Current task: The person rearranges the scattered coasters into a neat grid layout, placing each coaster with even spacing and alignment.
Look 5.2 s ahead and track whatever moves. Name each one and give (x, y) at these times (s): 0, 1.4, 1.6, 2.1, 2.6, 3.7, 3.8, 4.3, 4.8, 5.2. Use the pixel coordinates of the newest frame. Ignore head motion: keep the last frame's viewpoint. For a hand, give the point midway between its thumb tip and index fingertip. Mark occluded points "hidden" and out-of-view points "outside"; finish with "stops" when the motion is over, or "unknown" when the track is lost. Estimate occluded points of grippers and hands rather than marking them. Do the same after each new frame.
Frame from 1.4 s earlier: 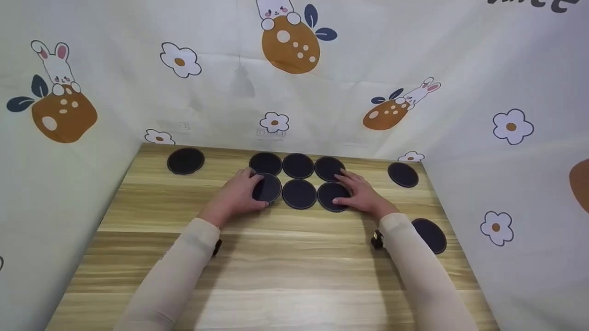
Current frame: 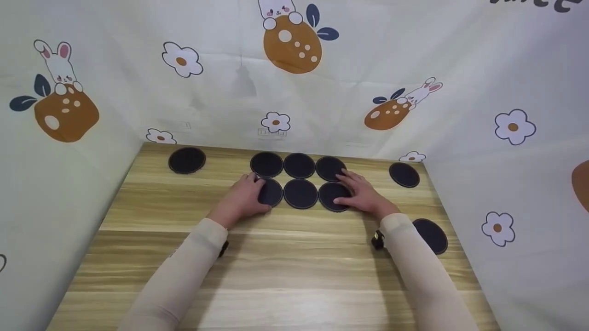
round black coaster: (187, 160) (187, 160) (187, 160) (187, 160) (187, 160) (188, 160) (189, 160) (189, 161) (193, 163) (202, 165)
left hand: (264, 196) (250, 193) (244, 193) (232, 187) (200, 164) (183, 165) (183, 165) (185, 168) (187, 170) (197, 172)

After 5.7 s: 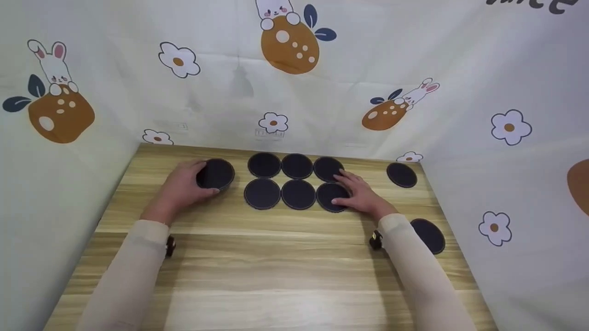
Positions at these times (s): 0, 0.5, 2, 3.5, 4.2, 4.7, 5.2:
round black coaster: (214, 175) (232, 187) (257, 223) (258, 229) stops
left hand: (209, 179) (226, 191) (250, 224) (252, 232) stops

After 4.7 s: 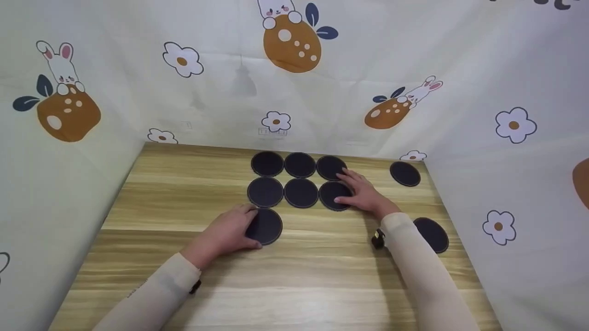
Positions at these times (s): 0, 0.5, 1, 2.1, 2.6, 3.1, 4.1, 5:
left hand: (256, 230) (256, 229) (255, 225) (256, 214) stops
right hand: (333, 190) (333, 190) (336, 184) (351, 198) (352, 204) (356, 207) (404, 217) (417, 236)

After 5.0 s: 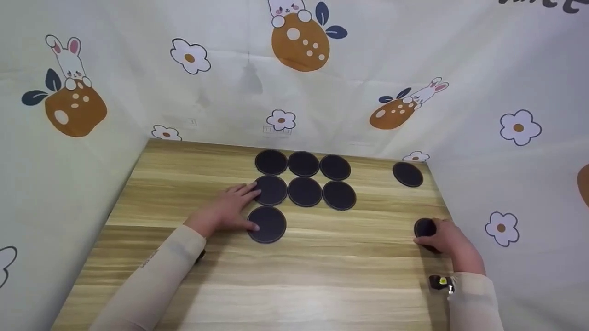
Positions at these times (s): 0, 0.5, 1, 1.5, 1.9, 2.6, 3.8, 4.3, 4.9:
round black coaster: (431, 235) (427, 233) (418, 227) (399, 218) (378, 218) (352, 220) (312, 221) (307, 222) (305, 223)
right hand: (420, 236) (419, 232) (412, 226) (392, 218) (371, 217) (343, 219) (304, 222) (297, 223) (294, 224)

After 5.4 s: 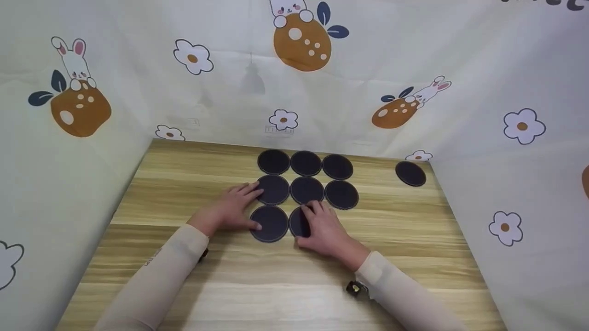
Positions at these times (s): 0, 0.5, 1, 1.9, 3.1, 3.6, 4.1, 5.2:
right hand: (295, 225) (295, 225) (295, 225) (311, 218) (366, 195) (407, 178) (415, 176) (406, 176)

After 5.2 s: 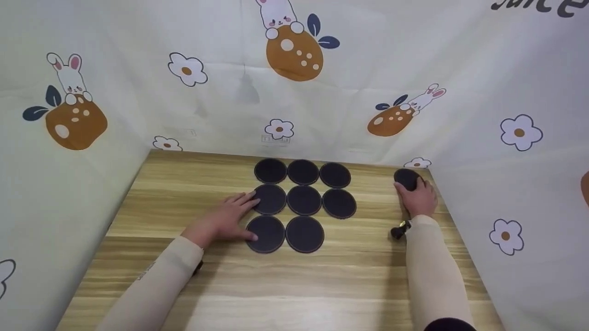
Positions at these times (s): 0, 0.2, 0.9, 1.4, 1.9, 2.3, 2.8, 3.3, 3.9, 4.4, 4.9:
round black coaster: (409, 181) (409, 180) (407, 184) (403, 185) (388, 191) (376, 198) (364, 210) (356, 221) (351, 227) (348, 232) (346, 235)
right hand: (404, 183) (406, 184) (405, 186) (400, 186) (385, 193) (372, 201) (361, 214) (354, 226) (348, 232) (345, 236) (342, 239)

